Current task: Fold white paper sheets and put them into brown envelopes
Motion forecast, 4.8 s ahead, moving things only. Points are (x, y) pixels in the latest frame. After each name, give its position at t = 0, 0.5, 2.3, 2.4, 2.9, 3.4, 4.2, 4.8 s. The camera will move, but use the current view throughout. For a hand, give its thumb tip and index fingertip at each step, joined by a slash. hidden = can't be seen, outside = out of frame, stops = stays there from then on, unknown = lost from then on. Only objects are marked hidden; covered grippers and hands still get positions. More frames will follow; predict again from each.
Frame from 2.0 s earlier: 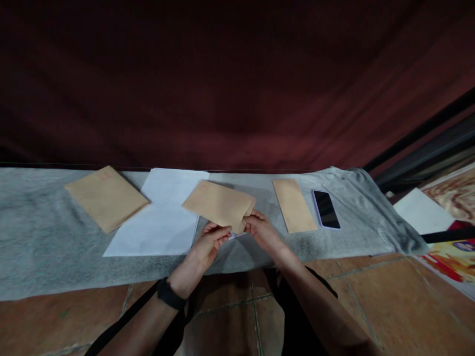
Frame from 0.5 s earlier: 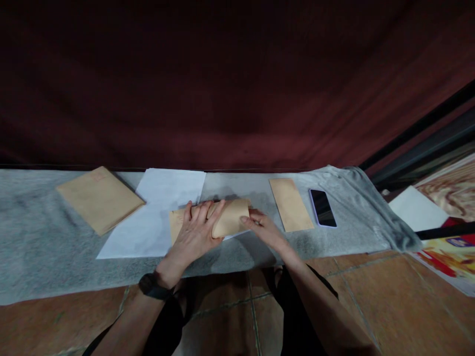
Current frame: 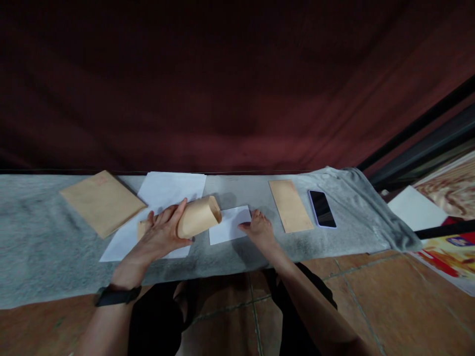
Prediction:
brown envelope: (180, 223) (179, 225) (210, 216) (214, 213) (223, 202) (222, 204) (231, 214) (229, 214)
folded white paper sheet: (230, 224) (247, 197) (247, 209) (249, 208) hidden hidden hidden hidden
left hand: (188, 236)/(183, 201) (187, 240)/(184, 203) (218, 230)/(222, 201) (219, 230)/(223, 201) (225, 218)/(220, 227) (230, 221)/(228, 216) (224, 224)/(218, 209) (239, 207)/(239, 193)
right hand: (241, 226)/(250, 217) (259, 204)/(259, 205) (242, 220)/(241, 219) (243, 219)/(242, 220) (249, 211)/(249, 215) (245, 217)/(245, 216) (251, 228)/(247, 222) (250, 227)/(246, 223)

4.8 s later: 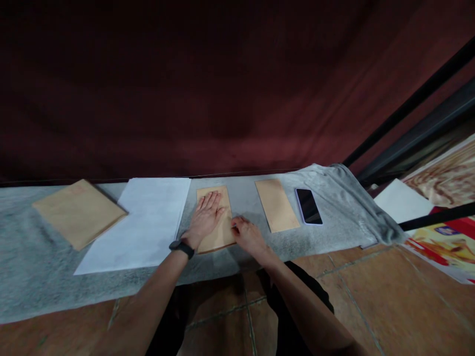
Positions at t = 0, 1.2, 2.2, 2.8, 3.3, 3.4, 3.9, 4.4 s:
left hand: (224, 209)/(224, 196) (237, 267)/(235, 245) (226, 254)/(236, 244) (223, 255)/(232, 245) (225, 253)/(231, 248) (226, 253)/(231, 248) (223, 255)/(231, 247) (221, 257)/(231, 247)
right hand: (235, 230)/(231, 226) (219, 238)/(210, 229) (215, 212)/(213, 198) (222, 238)/(215, 228) (218, 207)/(216, 195) (216, 208)/(213, 196) (208, 226)/(201, 216) (215, 234)/(207, 226)

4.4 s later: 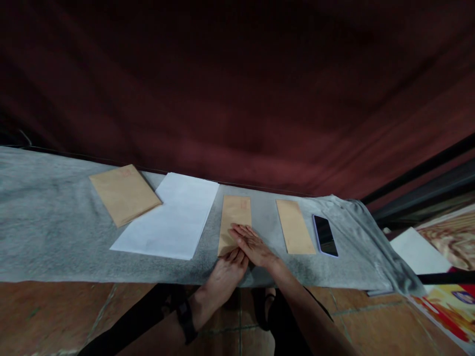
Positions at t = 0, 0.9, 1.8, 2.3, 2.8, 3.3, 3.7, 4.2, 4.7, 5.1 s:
brown envelope: (235, 225) (235, 224) (235, 224) (236, 224) (236, 225) (236, 222) (259, 213) (238, 224) (242, 227) (241, 228)
left hand: (238, 265)/(247, 257) (233, 258)/(241, 257) (225, 249)/(221, 234) (223, 249)/(223, 230) (224, 252)/(225, 233) (229, 243)/(219, 223) (242, 232)/(241, 232) (236, 245)/(231, 240) (239, 247)/(228, 244) (234, 247)/(228, 242)
right hand: (237, 240)/(229, 231) (244, 238)/(239, 225) (250, 251)/(248, 230) (239, 259)/(235, 238) (232, 274)/(240, 246) (231, 264)/(246, 238) (254, 235)/(244, 232) (244, 246)/(235, 263) (237, 250)/(236, 231) (236, 252)/(238, 232)

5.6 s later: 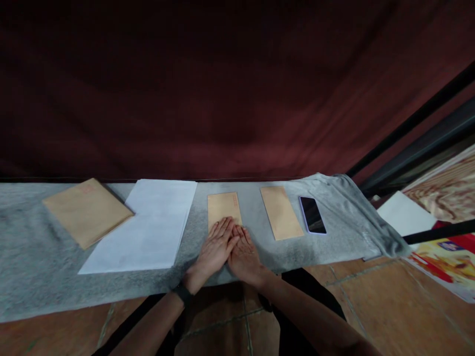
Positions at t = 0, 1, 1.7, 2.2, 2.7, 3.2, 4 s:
left hand: (236, 236)/(235, 221) (233, 249)/(232, 228) (238, 286)/(238, 250) (236, 285)/(236, 252) (241, 283)/(242, 255) (237, 278)/(240, 255) (220, 254)/(218, 234)
right hand: (225, 248)/(228, 231) (235, 248)/(233, 231) (241, 246)/(238, 229) (246, 246)/(241, 229) (227, 238)/(222, 224) (227, 217)/(230, 203) (233, 242)/(233, 224)

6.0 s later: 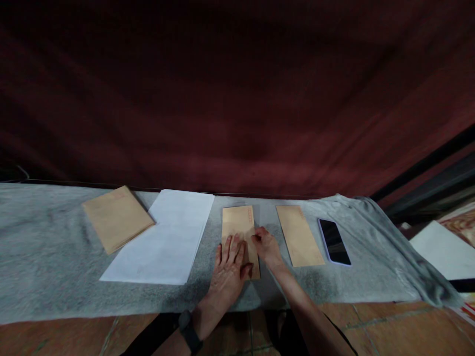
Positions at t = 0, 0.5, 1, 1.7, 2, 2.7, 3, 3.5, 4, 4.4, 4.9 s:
brown envelope: (239, 240) (239, 245) (239, 244) (239, 239) (239, 240) (240, 241) (239, 241) (240, 241) (239, 227) stops
left hand: (244, 263)/(245, 241) (259, 300)/(260, 273) (255, 316)/(261, 282) (230, 285)/(244, 274) (232, 283)/(245, 275) (236, 274)/(236, 250) (234, 278)/(235, 258) (225, 275)/(239, 264) (244, 255)/(242, 244) (246, 255)/(240, 245) (241, 257)/(238, 244)
right hand: (256, 237)/(251, 237) (238, 242)/(238, 227) (248, 234)/(253, 220) (245, 252)/(244, 235) (242, 258)/(236, 243) (243, 269)/(245, 247) (243, 276)/(246, 250) (243, 271)/(236, 251) (263, 238)/(246, 229) (246, 247)/(240, 248) (255, 248)/(250, 245)

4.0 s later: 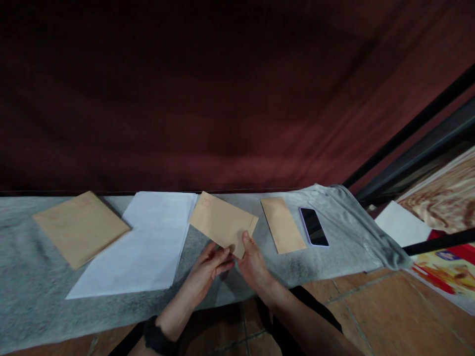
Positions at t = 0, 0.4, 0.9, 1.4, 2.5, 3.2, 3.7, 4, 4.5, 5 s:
brown envelope: (223, 223) (222, 226) (225, 224) (242, 227) (225, 236) stops
left hand: (230, 250)/(228, 240) (232, 250)/(226, 241) (227, 252)/(224, 240) (224, 239)/(225, 239) (210, 256)/(209, 240) (235, 242)/(236, 228) (239, 220)/(239, 209) (233, 239)/(236, 225) (232, 270)/(239, 255) (245, 285)/(251, 263)
right hand: (247, 231)/(232, 224) (232, 242)/(226, 243) (240, 241)/(236, 239) (239, 254)/(229, 232) (226, 254)/(226, 235) (217, 274)/(219, 251) (215, 281)/(213, 259) (240, 249)/(232, 248) (228, 244)/(227, 230) (227, 235)/(229, 219)

